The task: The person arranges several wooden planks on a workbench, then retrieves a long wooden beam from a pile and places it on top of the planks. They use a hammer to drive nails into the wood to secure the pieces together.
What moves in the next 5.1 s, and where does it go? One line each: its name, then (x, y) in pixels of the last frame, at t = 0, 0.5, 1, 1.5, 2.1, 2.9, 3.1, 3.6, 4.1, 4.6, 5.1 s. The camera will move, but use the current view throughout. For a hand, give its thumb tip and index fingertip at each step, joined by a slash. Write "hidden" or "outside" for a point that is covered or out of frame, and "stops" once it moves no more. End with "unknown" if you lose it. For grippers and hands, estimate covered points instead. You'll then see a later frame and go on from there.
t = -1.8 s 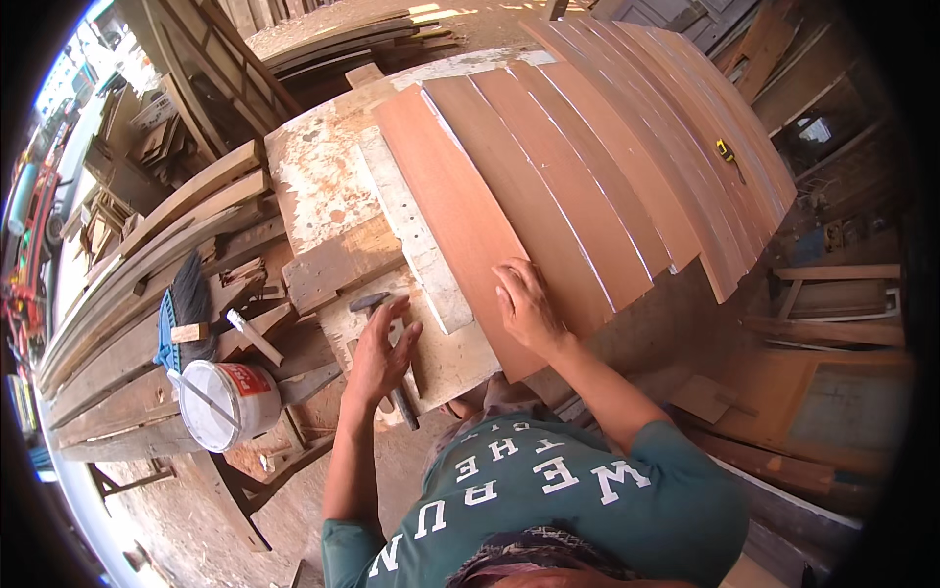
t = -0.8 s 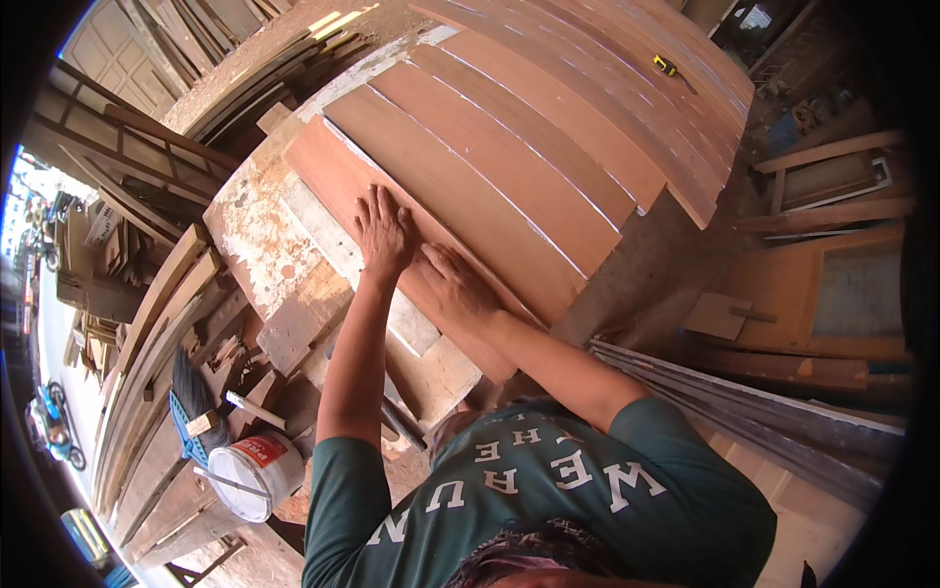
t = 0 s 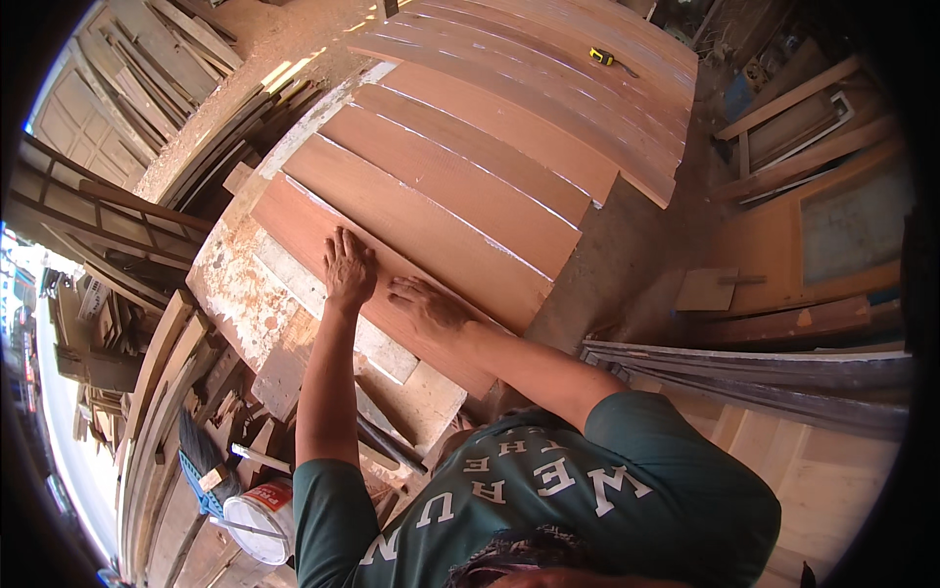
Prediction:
right hand: (409, 312)/(391, 297) (402, 316)/(386, 295) (440, 308)/(428, 281) (533, 311)/(524, 312) (535, 309)/(527, 319) (535, 310)/(534, 325) (534, 308)/(532, 324) (527, 308)/(538, 327) (547, 280)/(539, 289) stops

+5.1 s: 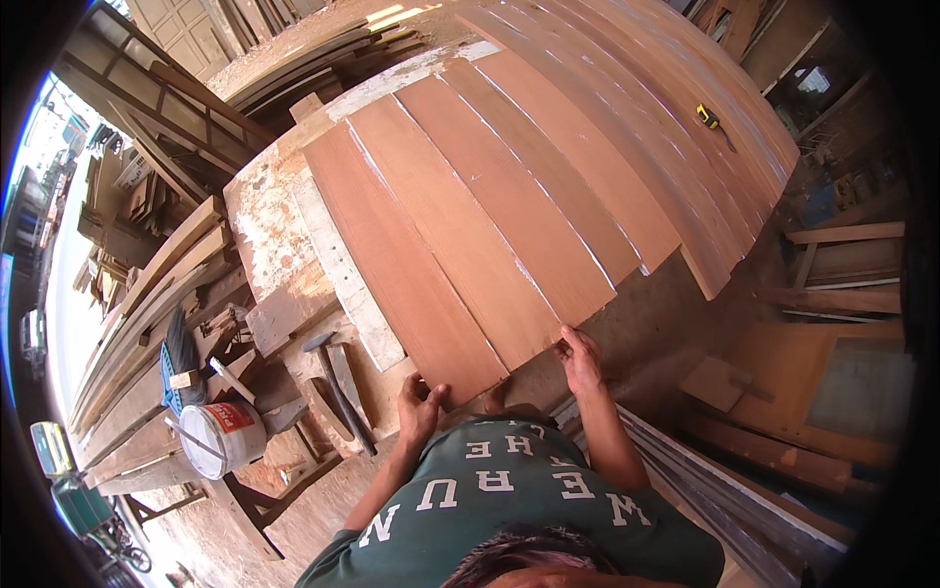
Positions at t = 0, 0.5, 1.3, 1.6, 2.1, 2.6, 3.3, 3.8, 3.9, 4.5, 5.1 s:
left hand: (443, 386)/(432, 375) (417, 319)/(393, 301) (427, 219)/(407, 184) (426, 216)/(405, 181) (395, 291)/(370, 268) (419, 385)/(387, 379) (412, 377)/(383, 376) (412, 380)/(383, 378) (413, 380)/(384, 377) (419, 373)/(391, 368) (413, 400)/(387, 398)
right hand: (566, 329)/(560, 329) (564, 327)/(560, 329) (562, 330)/(556, 335) (561, 333)/(553, 338) (635, 291)/(624, 293) (645, 265)/(638, 270) (642, 263)/(636, 266) (643, 262)/(636, 266) (644, 262)/(637, 265) (640, 258)/(635, 261) (614, 271)/(610, 283)

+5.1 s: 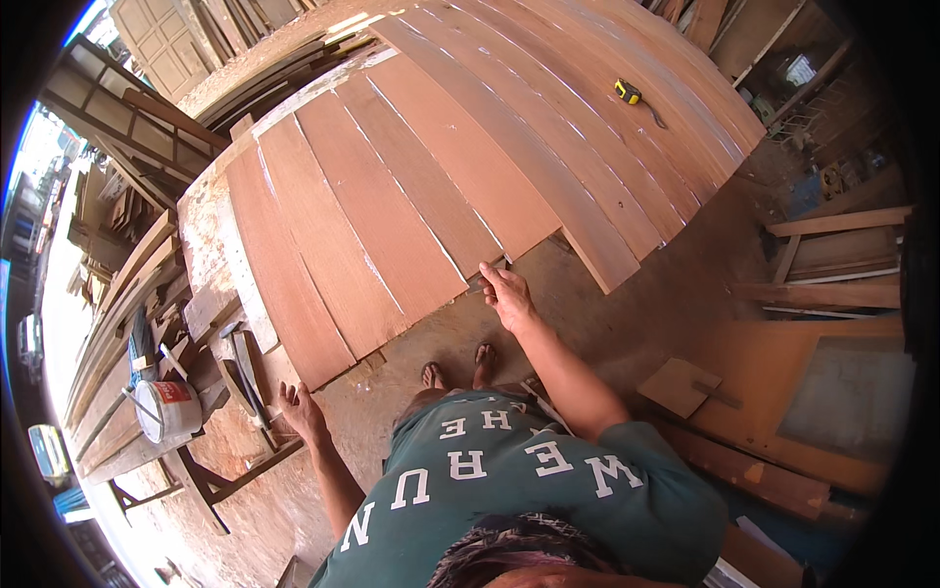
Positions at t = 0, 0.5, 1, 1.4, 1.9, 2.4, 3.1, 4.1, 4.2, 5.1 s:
reddish-brown wooden plank: (276, 270) (278, 268) (277, 270) (285, 261) (286, 257) (287, 262) (291, 261) (293, 262) (294, 262) (286, 267)
left hand: (299, 384)/(282, 382) (307, 379)/(305, 374) (307, 376)/(305, 370) (313, 373)/(309, 365) (313, 372)/(308, 365) (333, 373)/(341, 367) (367, 355)/(368, 355) (369, 358)/(376, 354) (369, 358)/(376, 354) (360, 365)/(366, 361)
right hand: (483, 264)/(483, 277) (482, 265)/(482, 272) (476, 261)/(479, 269) (481, 254)/(484, 263) (485, 255)/(485, 261) (447, 303)/(445, 307) (450, 300)/(451, 307) (411, 324)/(413, 330) (411, 324)/(412, 330) (445, 339)/(444, 342)

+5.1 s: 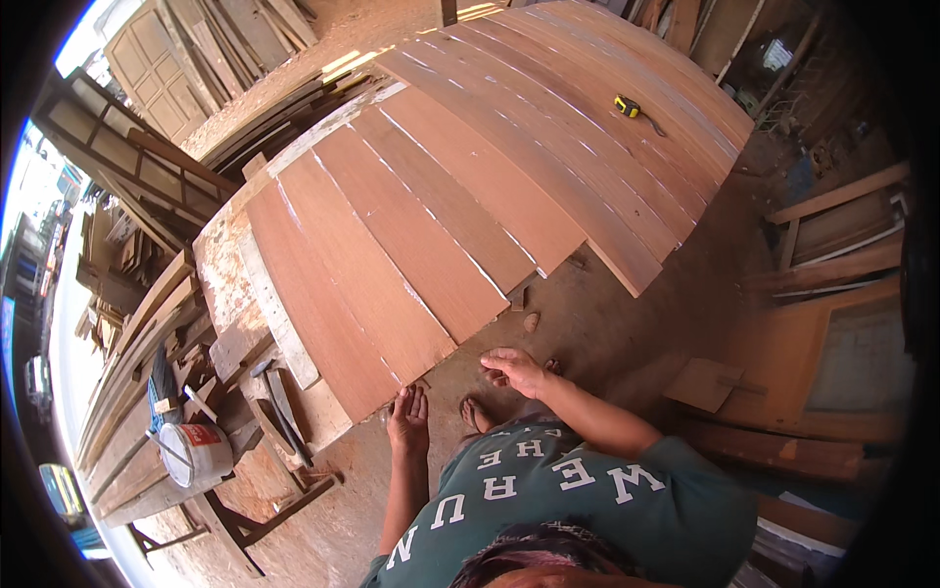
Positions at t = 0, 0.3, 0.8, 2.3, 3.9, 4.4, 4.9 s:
left hand: (402, 394)/(406, 390) (448, 420)/(443, 424) (530, 382)/(533, 396) (661, 269)/(653, 280) unknown
right hand: (485, 359)/(484, 363) (568, 382)/(572, 384) (623, 399)/(616, 402) (722, 304)/(717, 311) unknown

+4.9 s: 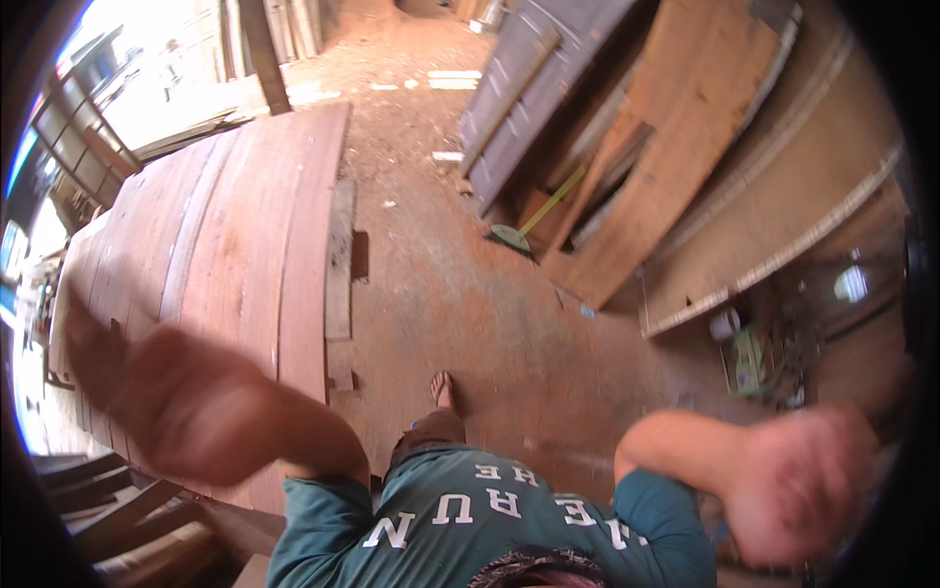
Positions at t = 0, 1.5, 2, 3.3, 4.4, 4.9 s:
left hand: (203, 283)/(202, 232) (408, 220)/(421, 237) unknown
right hand: (780, 431)/(800, 378) (484, 200)/(489, 204) (450, 151)/(452, 155) (414, 112)/(418, 111) (309, 116)/(308, 122) (282, 134)/(282, 141)

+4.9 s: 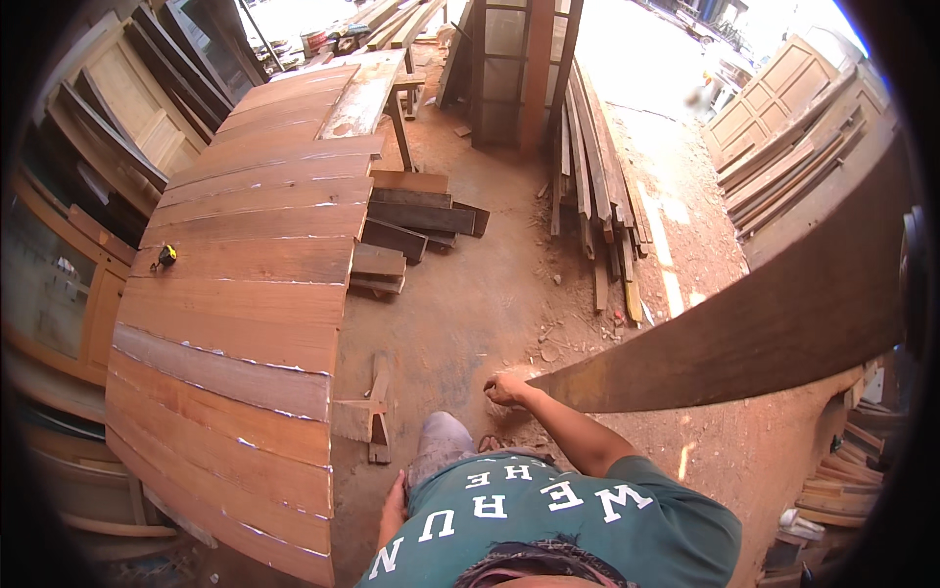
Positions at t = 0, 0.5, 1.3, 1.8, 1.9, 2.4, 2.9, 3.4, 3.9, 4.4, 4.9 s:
long brown wooden board: (536, 73) (536, 73) (536, 73) (536, 73) (536, 73) (544, 67) (542, 71) (474, 38) (342, 89) (565, 411) (416, 312)
left hand: (403, 472)/(415, 477) (389, 406)/(399, 418) (455, 224)/(448, 235) (438, 231)/(443, 244) (438, 220)/(439, 234) (449, 218)/(446, 231) (468, 166)/(461, 181) (497, 98)/(472, 103) (472, 88)/(434, 99) (421, 188)/(409, 199) (431, 200)/(423, 213)
right hand: (488, 394)/(484, 391) (505, 338)/(502, 341) (563, 251)/(560, 255) (536, 177)/(535, 181) (535, 155)/(534, 158) (546, 52)/(561, 54) (552, 41)/(553, 42) (493, 11)/(493, 14) outside (503, 55)/(477, 52) (442, 154)/(418, 158)

